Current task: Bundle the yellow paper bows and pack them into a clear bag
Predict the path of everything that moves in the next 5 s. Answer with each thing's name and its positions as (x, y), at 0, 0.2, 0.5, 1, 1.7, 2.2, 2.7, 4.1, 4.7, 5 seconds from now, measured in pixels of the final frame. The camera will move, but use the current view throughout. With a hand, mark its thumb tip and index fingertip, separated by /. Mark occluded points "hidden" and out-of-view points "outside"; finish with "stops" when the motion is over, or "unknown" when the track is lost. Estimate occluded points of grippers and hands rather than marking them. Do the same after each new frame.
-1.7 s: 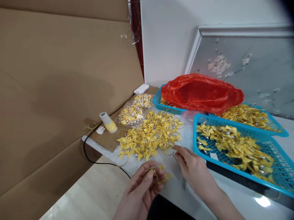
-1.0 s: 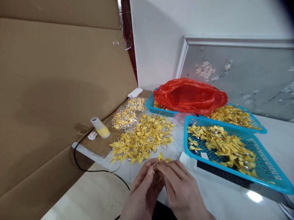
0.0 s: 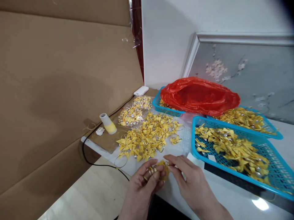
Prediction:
bunch of yellow bows: (158, 171) (157, 171) (158, 172) (160, 177) (159, 177) (153, 173) (153, 181) (153, 182) (160, 180) (161, 178)
yellow bow with gold loop: hidden hidden hidden hidden hidden (159, 148) (165, 157) hidden hidden hidden
yellow bow with gold loop: hidden hidden hidden hidden hidden hidden hidden (191, 167) (174, 165) hidden
left hand: (162, 170)/(158, 161) (160, 170)/(159, 162) (156, 172)/(154, 162) (150, 175)/(152, 161) (154, 172)/(158, 161) (151, 183)/(147, 176) (148, 175)/(151, 162) (139, 173)/(131, 170) (155, 173)/(159, 166) (156, 176)/(160, 166)
right hand: (173, 165)/(163, 159) (167, 172)/(156, 165) (170, 178)/(156, 169) (184, 147)/(176, 144) (168, 167)/(160, 170) (170, 154)/(162, 150) (173, 152)/(168, 156) (195, 156)/(180, 157) (180, 166)/(169, 164) (178, 176)/(164, 166)

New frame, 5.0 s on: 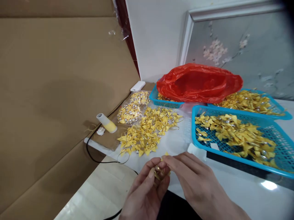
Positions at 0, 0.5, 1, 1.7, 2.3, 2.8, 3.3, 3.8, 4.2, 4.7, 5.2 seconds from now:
bunch of yellow bows: (159, 172) (161, 173) (143, 182) (149, 176) (148, 175) (143, 176) (149, 170) (155, 173) (156, 170) (156, 170) (160, 170)
yellow bow with gold loop: hidden hidden (150, 149) (155, 170) hidden hidden hidden hidden hidden hidden hidden
yellow bow with gold loop: hidden hidden hidden hidden hidden (156, 154) (153, 161) hidden hidden hidden hidden
yellow bow with gold loop: hidden hidden hidden hidden hidden hidden hidden hidden (170, 129) (164, 154) (169, 165)
left hand: (154, 170)/(157, 160) (155, 176)/(159, 159) (138, 181)/(141, 171) (146, 177)/(149, 167) (145, 176)/(146, 165) (140, 174)/(141, 164) (146, 172)/(147, 162) (150, 171)/(149, 161) (153, 169)/(151, 157) (148, 166)/(154, 155) (151, 165)/(155, 156)
right hand: (175, 169)/(161, 160) (168, 178)/(158, 170) (155, 147)/(151, 148) (162, 167)/(151, 171) (159, 160)/(147, 161) (159, 148)/(160, 152) (162, 173)/(155, 182) (181, 137)/(176, 142) (179, 133)/(174, 135) (175, 150)/(166, 149) (181, 156)/(171, 152)

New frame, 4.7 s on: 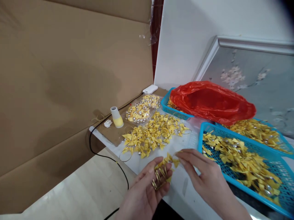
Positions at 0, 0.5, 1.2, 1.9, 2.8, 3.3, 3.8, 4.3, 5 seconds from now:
bunch of yellow bows: (162, 174) (165, 175) (166, 176) (161, 172) (166, 168) (165, 168) (161, 171) (167, 162) (166, 159)
yellow bow with gold loop: (172, 160) (175, 173) (171, 165) hidden hidden hidden hidden hidden hidden
yellow bow with gold loop: hidden hidden hidden (181, 130) (167, 159) hidden hidden hidden hidden
yellow bow with gold loop: hidden hidden hidden hidden (182, 127) (182, 127) (176, 129) (166, 151) hidden
left hand: (154, 168)/(161, 159) (158, 169)/(162, 160) (163, 172)/(165, 164) (155, 166)/(158, 157) (163, 162)/(163, 156) (162, 164)/(161, 158) (160, 165)/(159, 160) (166, 161)/(166, 155) (165, 162)/(164, 157)
right hand: (184, 159)/(175, 156) (189, 166)/(180, 160) (179, 169)/(172, 170) (188, 135)/(186, 133) (181, 169)/(165, 164) unknown

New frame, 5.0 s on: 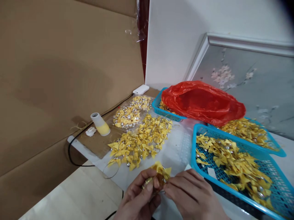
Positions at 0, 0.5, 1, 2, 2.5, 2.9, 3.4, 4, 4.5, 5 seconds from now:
bunch of yellow bows: (157, 177) hidden hidden (165, 189) (157, 180) (156, 192) (160, 204) (156, 191) (154, 197) (165, 198)
yellow bow with gold loop: hidden (170, 124) (180, 136) (168, 177) hidden hidden hidden hidden hidden hidden
yellow bow with gold loop: hidden hidden hidden hidden hidden (166, 124) (169, 124) (181, 158) hidden hidden
right hand: (170, 190)/(164, 192) (180, 126)/(179, 122) (179, 131)/(178, 133) (174, 178)/(169, 182) (168, 183)/(164, 191) (168, 122)/(169, 118) (172, 125)/(173, 121) (188, 150)/(179, 154) (171, 200)/(150, 189) (170, 153)/(171, 149)

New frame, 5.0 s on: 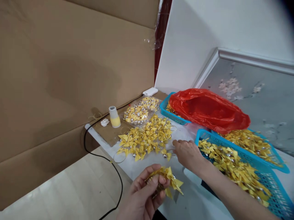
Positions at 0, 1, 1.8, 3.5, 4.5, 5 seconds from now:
bunch of yellow bows: (166, 181) (165, 176) (168, 180) (178, 203) (185, 212) (180, 199)
yellow bow with gold loop: (167, 155) (186, 171) (179, 184) hidden hidden hidden
left hand: (161, 176)/(160, 168) (160, 173)/(160, 165) (164, 175)/(168, 168) (186, 203)/(180, 168) outside/(198, 184) (185, 196)/(177, 168)
right hand: (172, 150)/(174, 147) (191, 170)/(182, 163) (177, 181)/(166, 160) (185, 205)/(162, 180) (181, 219)/(170, 206) (184, 194)/(177, 193)

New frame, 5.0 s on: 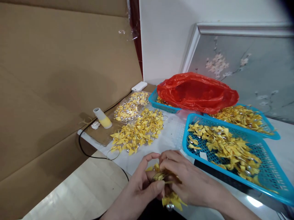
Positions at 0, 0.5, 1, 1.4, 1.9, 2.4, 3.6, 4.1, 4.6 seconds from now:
bunch of yellow bows: (165, 185) (169, 206) (170, 197) (167, 192) (163, 191) (152, 177) (153, 162) (155, 169) (138, 164)
left hand: (166, 182)/(162, 157) outside (169, 191)/(165, 159) (168, 196)/(172, 171) (164, 188)/(164, 162) (149, 171)/(154, 172) (150, 161)/(153, 152) (154, 166)/(154, 155) (152, 171)/(160, 176)
right hand: (172, 179)/(163, 180) (170, 206)/(151, 194) (173, 187)/(166, 188) (173, 181)/(159, 186) (164, 183)/(155, 181) (166, 136)/(162, 136) (167, 154)/(153, 159) (163, 168)/(145, 156) (162, 121)/(159, 117)

